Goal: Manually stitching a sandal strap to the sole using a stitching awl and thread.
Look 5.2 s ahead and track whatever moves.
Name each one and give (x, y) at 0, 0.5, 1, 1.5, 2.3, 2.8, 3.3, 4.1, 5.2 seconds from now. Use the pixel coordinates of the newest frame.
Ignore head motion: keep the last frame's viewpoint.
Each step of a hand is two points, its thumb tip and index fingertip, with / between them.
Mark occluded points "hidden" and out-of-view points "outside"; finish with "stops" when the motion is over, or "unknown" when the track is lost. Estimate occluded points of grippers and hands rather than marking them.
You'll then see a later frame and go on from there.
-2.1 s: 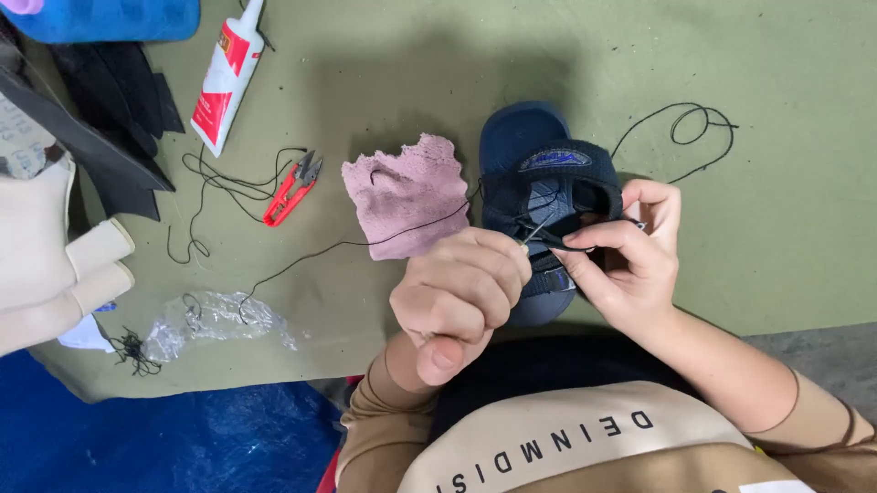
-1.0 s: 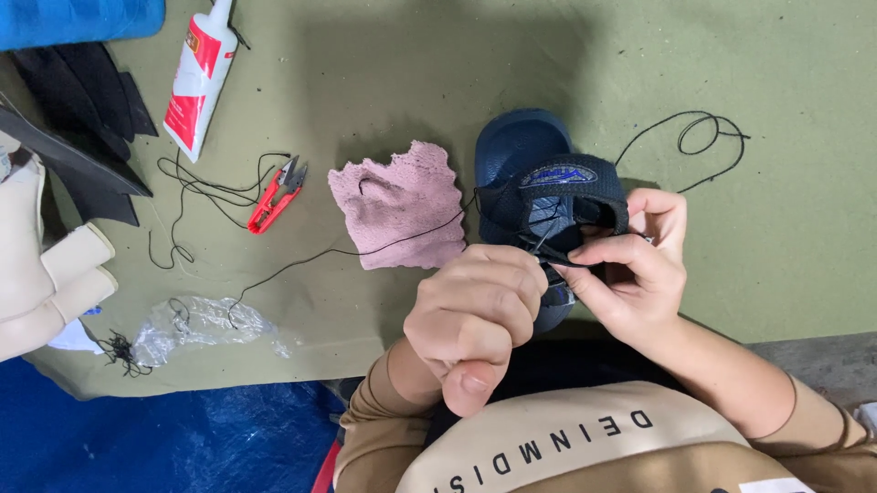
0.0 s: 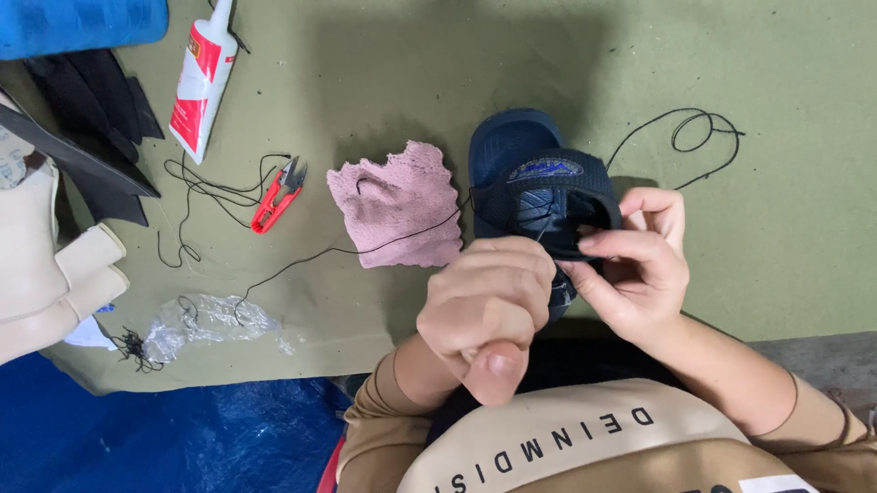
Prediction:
navy blue sandal: (537, 197) (535, 204) (535, 204) (535, 204) (535, 204) (535, 204) (535, 204) (540, 227) (557, 279)
wooden-handled stitching awl: (536, 241) (559, 253) (559, 243) (565, 289) (568, 301) (579, 325) (538, 306) (441, 262) (454, 315)
left hand: (512, 351)/(523, 337) (610, 383)/(630, 340) (547, 297)/(537, 282) (593, 323)/(586, 348) (678, 323)/(628, 337) (591, 304)/(570, 319) (552, 315)/(555, 337) (382, 260)/(405, 262) (455, 336)/(449, 318)
right hand: (568, 256)/(592, 244) (562, 404)/(555, 363) unknown

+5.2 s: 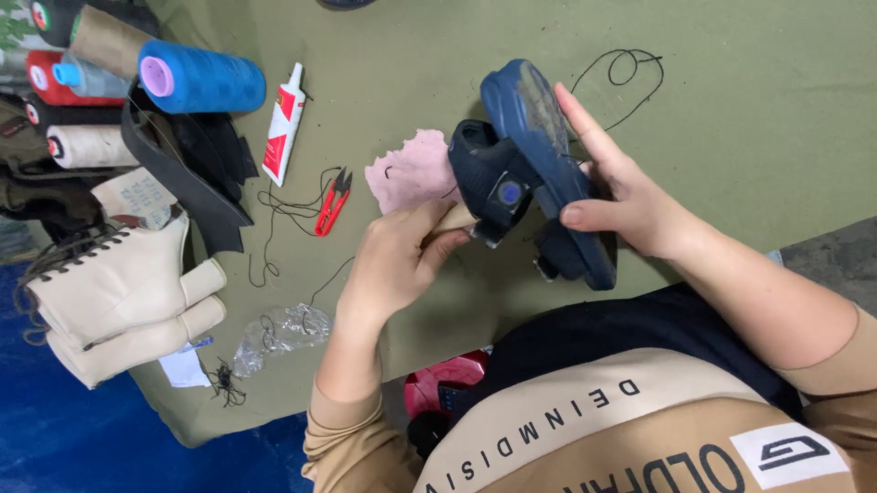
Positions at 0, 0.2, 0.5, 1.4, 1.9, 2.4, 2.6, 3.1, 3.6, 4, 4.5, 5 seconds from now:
navy blue sandal: (537, 175) (534, 170) (541, 164) (613, 148) (609, 152) (602, 165) (603, 178) (569, 210) (554, 171) (531, 244) (551, 248) (552, 256)
wooden-handled stitching awl: (456, 218) (445, 210) (448, 207) (564, 244) (551, 309) (457, 311) (459, 327) (411, 382) (467, 252) (467, 281) (484, 296) (491, 293)
left hand: (458, 233)/(453, 225) (452, 213)/(446, 218) (455, 212)/(446, 217) (556, 293)/(533, 238) (574, 354)/(564, 313) (511, 329)/(475, 274) (510, 340)/(494, 289) (403, 461)/(456, 373) (455, 284)/(449, 251) (485, 289)/(461, 272) (500, 303)/(479, 313) (506, 303)/(501, 314)
right hand: (559, 214)/(555, 91) (537, 232)/(562, 77) (538, 226)/(573, 66) (637, 158)/(565, 184) (625, 144)/(561, 160) (635, 150)/(591, 153) (635, 157)/(590, 155) (590, 191)/(527, 172) (579, 197)/(530, 129) (548, 272)/(508, 169) (557, 265)/(509, 189) (558, 273)/(503, 185)

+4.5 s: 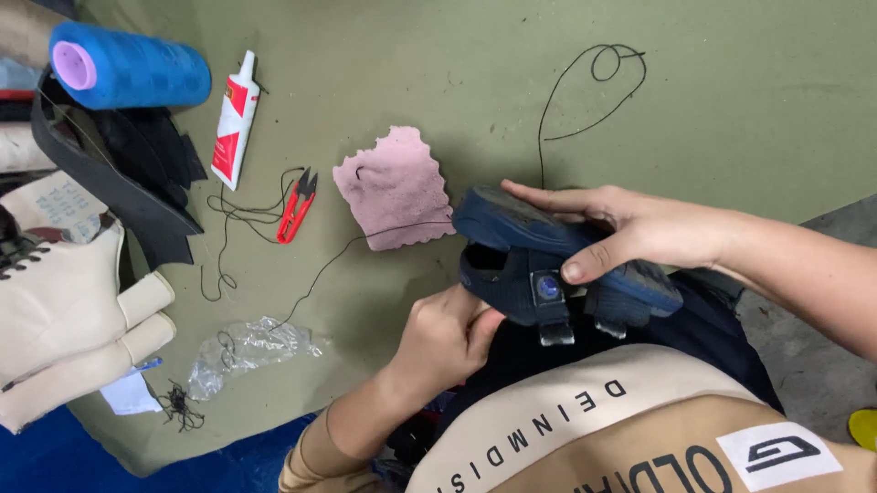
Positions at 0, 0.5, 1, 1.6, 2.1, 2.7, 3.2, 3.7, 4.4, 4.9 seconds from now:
navy blue sandal: (555, 260) (559, 269) (579, 250) (582, 247) (557, 240) (504, 217) (508, 215) (527, 229) (545, 214) (569, 251)
left hand: (498, 318)/(474, 327) (505, 317)/(497, 327) (522, 295)/(516, 308) (525, 296)/(513, 314) (512, 292)/(518, 291) (468, 256)/(485, 230) (459, 259)/(480, 235) (453, 285)/(454, 293) (473, 281)/(498, 249) (496, 288)/(493, 295)
right hand: (567, 281)/(503, 195) (571, 291)/(499, 193) (577, 270)/(518, 180) (580, 272)/(518, 181) (558, 279)/(512, 162) (524, 321)/(512, 130) (525, 316)/(515, 110) (543, 314)/(529, 139) (572, 303)/(560, 117) (584, 309)/(520, 161)

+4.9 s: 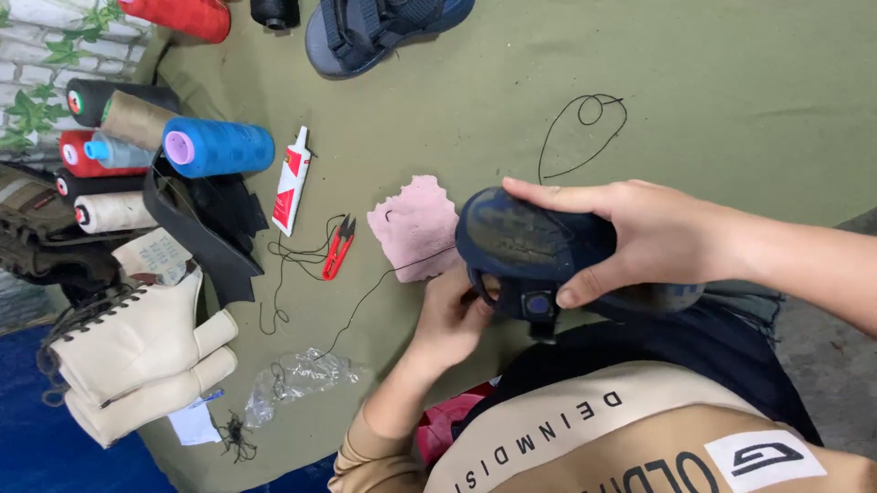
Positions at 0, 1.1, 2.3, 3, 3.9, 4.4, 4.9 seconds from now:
navy blue sandal: (548, 253) (547, 240) (556, 226) (518, 196) (450, 213) (487, 197) (474, 201)
left hand: (494, 293)/(493, 301) (509, 279)/(502, 272) (526, 274)/(521, 272) (484, 224)/(471, 189) (463, 204)/(464, 209) (463, 206)/(454, 193) (450, 214)/(434, 197)
right hand: (563, 302)/(503, 183) (554, 276)/(506, 160) (554, 257)/(513, 152) (545, 258)/(518, 103) (485, 272)/(471, 136) (524, 247)/(499, 132) (516, 256)/(486, 140)

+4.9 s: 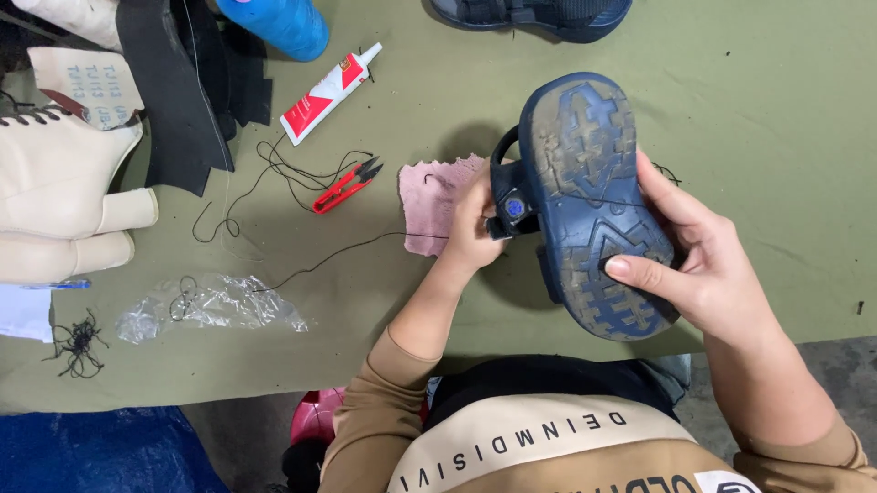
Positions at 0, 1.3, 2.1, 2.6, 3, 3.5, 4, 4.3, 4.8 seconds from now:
navy blue sandal: (592, 203) (601, 196) (592, 180) (588, 174) (590, 174) (596, 173) (599, 176) (594, 170) (593, 181)
wooden-handled stitching awl: hidden hidden hidden hidden hidden hidden (540, 194) (549, 197) (542, 254)
black stitching thread: (665, 173) (659, 170) (634, 178) (625, 204) (628, 205) (629, 167) (629, 161) (627, 158) (619, 169)
left hand: (533, 204)/(525, 182) (548, 205)/(553, 203) (517, 199)/(544, 180) (526, 194)/(541, 177) (530, 195)/(542, 179) (531, 200)/(535, 182) (536, 201)/(543, 184) (547, 206)/(546, 181) (577, 222)/(562, 242)
right hand: (614, 267)/(632, 155) (738, 124)/(722, 104) (633, 192)/(648, 172) (616, 213)/(642, 196) (618, 215)/(644, 199) (625, 184)/(630, 170) (642, 172)/(625, 166) (614, 200)/(626, 170) (627, 205)/(630, 179)

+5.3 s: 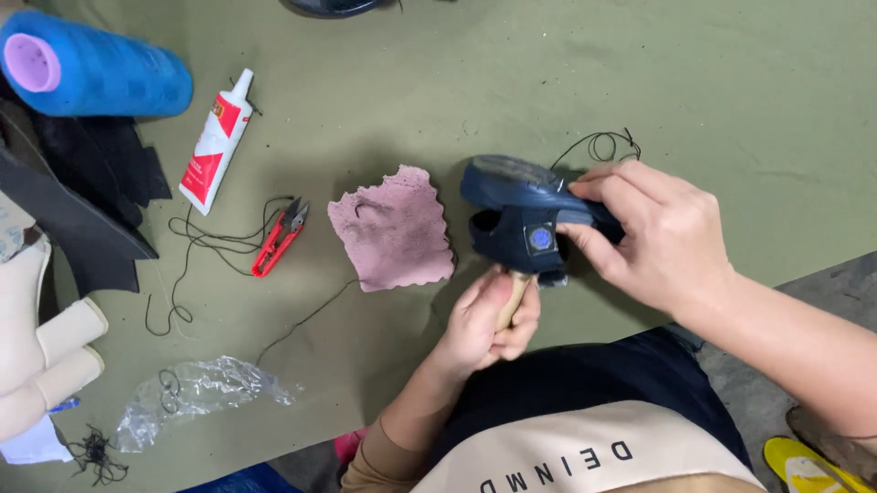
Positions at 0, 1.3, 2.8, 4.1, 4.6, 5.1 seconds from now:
navy blue sandal: (537, 212) (537, 217) (534, 161) (515, 202) (524, 193) (518, 199)
wooden-handled stitching awl: (511, 301) (512, 320) (494, 259) (494, 269) (510, 277) (505, 279)
black stitching thread: (598, 144) (597, 123) stops
left hand: (507, 275)/(524, 302) (505, 295)/(528, 324) (511, 250)/(488, 236) (501, 269)/(498, 256) (509, 249)/(537, 271) (492, 259)/(522, 280)
right hand: (565, 215)/(579, 191) (556, 227)/(580, 204) (546, 190)/(583, 171) (527, 204)/(582, 188) (578, 185)/(583, 166) (560, 187)/(574, 173)

